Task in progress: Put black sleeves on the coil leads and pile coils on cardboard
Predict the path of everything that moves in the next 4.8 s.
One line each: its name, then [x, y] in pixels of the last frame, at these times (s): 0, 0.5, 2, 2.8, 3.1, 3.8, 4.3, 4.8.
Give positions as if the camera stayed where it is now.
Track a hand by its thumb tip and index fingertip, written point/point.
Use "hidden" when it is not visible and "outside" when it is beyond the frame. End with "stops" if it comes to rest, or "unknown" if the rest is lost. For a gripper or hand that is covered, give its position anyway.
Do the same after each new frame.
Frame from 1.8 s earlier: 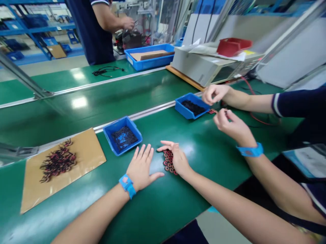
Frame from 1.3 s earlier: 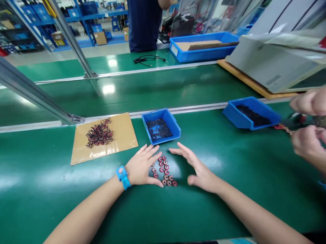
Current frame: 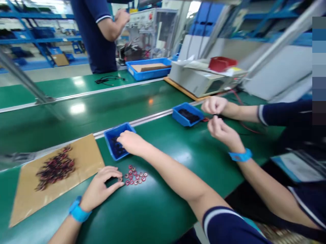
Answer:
red wound ring coil: [120, 179] [111, 166] [105, 165] [104, 166] [105, 165] [107, 166] [106, 163] [103, 164]
small black sleeves: hidden hidden [107, 147] [103, 158] [105, 160] [105, 155] [105, 159] [106, 152]
left hand: [123, 182]/[124, 178] [112, 168]/[113, 161] [104, 170]/[104, 165] [106, 170]/[104, 165] [105, 169]/[103, 165] [105, 169]/[107, 164] [104, 169]/[105, 164] [103, 168]/[99, 167]
right hand: [122, 142]/[120, 143] [122, 146]/[123, 148] [103, 150]/[106, 145] [103, 158]/[103, 155] [107, 158]/[103, 157] [104, 153]/[104, 151] [104, 158]/[104, 157] [104, 155]/[104, 154]

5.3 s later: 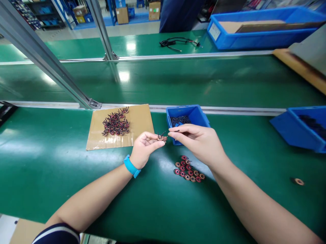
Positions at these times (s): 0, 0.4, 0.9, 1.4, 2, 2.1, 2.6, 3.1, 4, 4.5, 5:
red wound ring coil: [162, 139] [162, 139] [162, 140] [163, 142] [153, 138] [146, 139] [118, 138] [125, 133] hidden hidden hidden
red wound ring coil: hidden hidden hidden hidden hidden hidden hidden [177, 164] [169, 141] [166, 141] [165, 141]
small black sleeves: [173, 132] [173, 134] [166, 138] [164, 139] [155, 136] [148, 138] [122, 137] hidden hidden hidden hidden
small black sleeves: hidden hidden hidden hidden hidden hidden hidden hidden [178, 121] [172, 128] [172, 129]
left hand: [164, 144]/[155, 139] [164, 144]/[154, 140] [166, 147]/[156, 141] [168, 150]/[158, 143] [158, 142]/[155, 135] [149, 143]/[146, 138] [126, 139]/[114, 142] [178, 169]/[180, 160] [170, 144]/[168, 138] [165, 140]/[168, 137] [164, 139]/[168, 138]
right hand: [171, 133]/[168, 132] [171, 135]/[164, 137] [170, 138]/[168, 140] [167, 140]/[167, 144] [180, 136]/[175, 128] [178, 136]/[173, 129] [177, 131]/[176, 131] [178, 130]/[176, 129] [181, 119]/[175, 120] [172, 127]/[170, 123] [172, 127]/[170, 125]

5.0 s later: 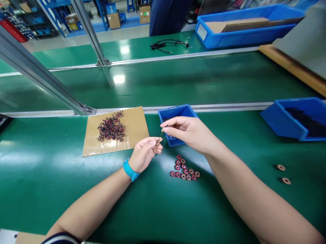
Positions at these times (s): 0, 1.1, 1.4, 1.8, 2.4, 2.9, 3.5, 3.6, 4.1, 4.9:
red wound ring coil: [158, 143] [157, 143] [157, 142] [157, 142] [160, 141] [157, 141] [158, 140] [158, 140] [157, 139] [128, 146]
small black sleeves: [162, 130] [163, 134] [164, 133] [164, 133] [161, 134] [164, 131] [164, 130] [163, 131] [160, 135] [131, 145]
left hand: [156, 141]/[161, 139] [156, 140]/[160, 139] [155, 140]/[159, 139] [156, 140]/[160, 138] [159, 143]/[158, 137] [159, 143]/[157, 137] [160, 144]/[156, 139] [160, 144]/[156, 140] [160, 143]/[155, 139] [133, 151]/[129, 144]
right hand: [162, 129]/[161, 127] [163, 133]/[161, 131] [163, 132]/[162, 130] [163, 132]/[161, 130] [164, 133]/[157, 133] [166, 128]/[161, 127] [164, 128]/[161, 128] [164, 129]/[160, 128] [162, 133]/[159, 121] [172, 133]/[174, 131]

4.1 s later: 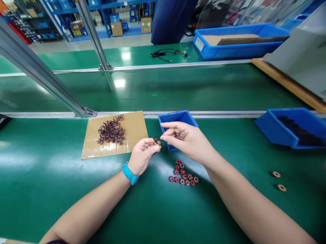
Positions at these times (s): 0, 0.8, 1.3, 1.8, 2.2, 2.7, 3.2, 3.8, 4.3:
red wound ring coil: [157, 143] [128, 150] [106, 153] [110, 154] [109, 145] stops
red wound ring coil: [171, 179] [171, 179] [171, 179] [171, 179] [172, 177] [165, 153] [162, 151] stops
small black sleeves: [160, 139] [131, 148] [111, 149] [112, 151] hidden hidden hidden hidden hidden
small black sleeves: hidden hidden hidden hidden [180, 124] [178, 125] [169, 135] [166, 140] [167, 141]
left hand: [160, 147]/[155, 143] [133, 155]/[129, 148] [113, 151]/[111, 149] [122, 152]/[115, 153] [179, 185]/[177, 177] [167, 156]/[165, 148] [161, 149]/[164, 149] stops
right hand: [162, 137]/[159, 125] [171, 138]/[173, 135] [169, 136]/[170, 137] [171, 136]/[171, 138] [181, 125]/[176, 120] [177, 126]/[179, 126] [169, 136]/[171, 134] [166, 140]/[169, 137] [167, 139]/[169, 136]

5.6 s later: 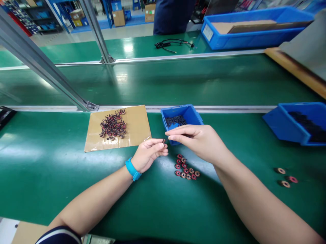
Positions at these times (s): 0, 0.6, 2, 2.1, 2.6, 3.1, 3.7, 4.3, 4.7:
red wound ring coil: [164, 144] [163, 142] [128, 142] [126, 142] [126, 133] stops
red wound ring coil: hidden hidden hidden hidden [178, 172] [177, 170] [167, 151] [165, 147] [165, 146]
small black sleeves: [166, 138] [164, 139] [131, 139] [130, 139] hidden hidden hidden hidden hidden
small black sleeves: hidden hidden hidden hidden [179, 120] [183, 119] [190, 116] [181, 122] [186, 119]
left hand: [164, 145]/[164, 142] [164, 142]/[166, 141] [135, 143]/[132, 141] [132, 141]/[129, 139] [141, 147]/[135, 148] [181, 175]/[178, 170] [170, 154]/[166, 147] [165, 149]/[166, 144] [164, 149]/[166, 145]
right hand: [170, 136]/[168, 136] [170, 131]/[169, 127] [171, 123]/[170, 124] [173, 124]/[171, 126] [181, 123]/[177, 121] [184, 118]/[181, 121] [189, 116]/[184, 117] [181, 121]/[180, 123] [186, 120]/[186, 121]

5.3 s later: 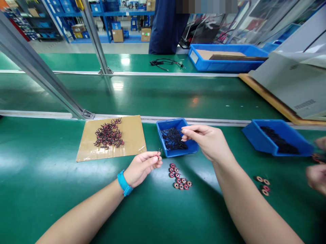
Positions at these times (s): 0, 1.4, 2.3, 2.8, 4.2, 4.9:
small black sleeves: [182, 130] [164, 150] [160, 153] [160, 153] [158, 153] [162, 152]
right hand: [181, 130]/[183, 131] [164, 150]/[165, 145] [160, 153]/[161, 146] [159, 154]/[159, 147] [161, 154]/[157, 146] [168, 147]/[165, 145]

